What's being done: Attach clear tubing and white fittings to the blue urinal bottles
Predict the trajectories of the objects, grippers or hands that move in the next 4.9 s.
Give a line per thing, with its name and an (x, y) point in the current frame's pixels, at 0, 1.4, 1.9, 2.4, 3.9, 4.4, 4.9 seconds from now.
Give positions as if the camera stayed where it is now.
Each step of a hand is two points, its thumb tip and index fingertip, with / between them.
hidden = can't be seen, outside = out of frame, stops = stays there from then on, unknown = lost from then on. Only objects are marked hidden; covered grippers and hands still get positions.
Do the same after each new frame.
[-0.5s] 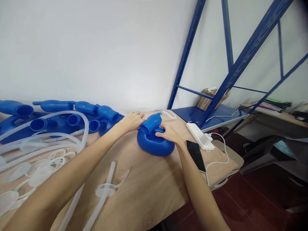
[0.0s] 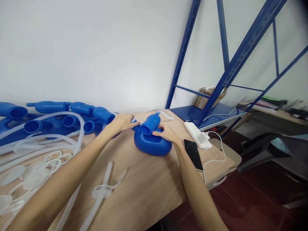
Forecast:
blue urinal bottle: (153, 144) (155, 145) (156, 144) (155, 145) hidden (146, 155) (147, 154)
blue funnel attachment: (151, 123) (151, 123) (155, 125) (153, 126) hidden (137, 132) (140, 133)
clear tube with cap: (167, 116) (102, 77) (90, 100) (74, 130) (84, 122) (84, 124) (86, 121)
left hand: (140, 119)/(133, 118) (95, 34)/(103, 34) unknown
right hand: (151, 132)/(150, 127) (154, 136)/(152, 130) (157, 126)/(157, 131) (162, 118)/(160, 132) unknown

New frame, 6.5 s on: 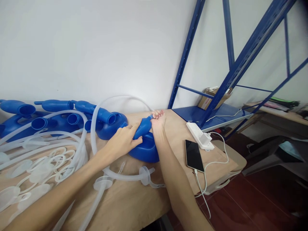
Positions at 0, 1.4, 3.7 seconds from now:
blue urinal bottle: (145, 150) (148, 150) (151, 144)
blue funnel attachment: (143, 128) (147, 130) (138, 121)
clear tube with cap: (94, 117) hidden (125, 39)
left hand: (140, 135)/(141, 118) (144, 137)/(144, 120) (94, 104)/(99, 102)

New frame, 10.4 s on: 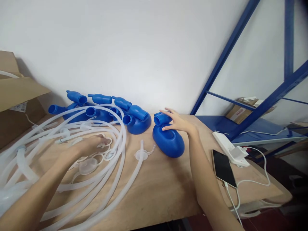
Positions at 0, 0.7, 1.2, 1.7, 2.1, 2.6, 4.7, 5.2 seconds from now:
blue urinal bottle: (168, 141) (167, 151) (168, 155) (172, 154) (163, 155) (156, 158) stops
blue funnel attachment: (162, 119) (159, 127) (159, 122) (165, 129) (156, 134) (149, 139) (149, 136) (149, 134)
white plastic ring: hidden hidden hidden hidden (109, 133) (130, 136) (130, 139) (130, 139)
left hand: (103, 147)/(108, 145) (103, 143)/(105, 138) (103, 147)/(104, 142) (98, 147)/(99, 142) (112, 135)/(112, 127) (134, 140)/(133, 131) unknown
right hand: (161, 129)/(159, 111) (159, 134)/(153, 120) (153, 133)/(159, 117) (163, 139)/(163, 115) (157, 151)/(151, 120) (150, 154)/(140, 125) (157, 144)/(149, 133) (157, 141)/(150, 133)

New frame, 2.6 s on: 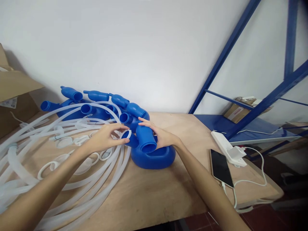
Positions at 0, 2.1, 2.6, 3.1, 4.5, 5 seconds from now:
blue funnel attachment: (146, 138) (146, 134) (146, 132) (146, 132) (145, 127) (145, 127)
right hand: (147, 153)/(137, 123) (155, 142)/(147, 131) (154, 140)/(147, 131) (154, 139)/(147, 131) (150, 135)/(148, 130) (150, 134)/(147, 130)

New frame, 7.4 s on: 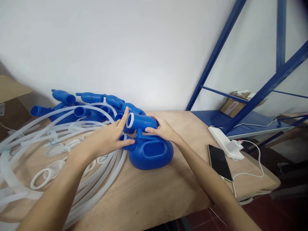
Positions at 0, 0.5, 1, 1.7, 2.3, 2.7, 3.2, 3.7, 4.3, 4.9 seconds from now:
blue urinal bottle: (150, 154) (152, 152) (153, 151) (158, 149) stops
blue funnel attachment: (143, 122) (156, 128) (154, 126) stops
clear tube with cap: (117, 164) (117, 164) (117, 164) (110, 167) (101, 125) (107, 123) (120, 134) (127, 133) (126, 134) (126, 135)
white plastic ring: hidden (127, 138) (135, 132) (135, 132) (135, 132) (135, 132) hidden hidden hidden hidden
white plastic ring: (130, 120) (148, 129) (146, 128) (146, 128) (146, 128) (146, 128) hidden hidden hidden hidden
left hand: (136, 138)/(129, 111) (137, 142)/(134, 129) (95, 124)/(91, 125) (119, 146)/(126, 147) (99, 127)/(111, 122) (113, 127)/(115, 126) (141, 123)/(137, 129) (144, 125)/(137, 128) (142, 125)/(136, 130) (150, 135)/(133, 132)
right hand: (145, 128)/(145, 119) (158, 132)/(157, 125) (160, 147)/(146, 130) (157, 145)/(159, 140) (159, 144)/(161, 139) (158, 144)/(158, 141) stops

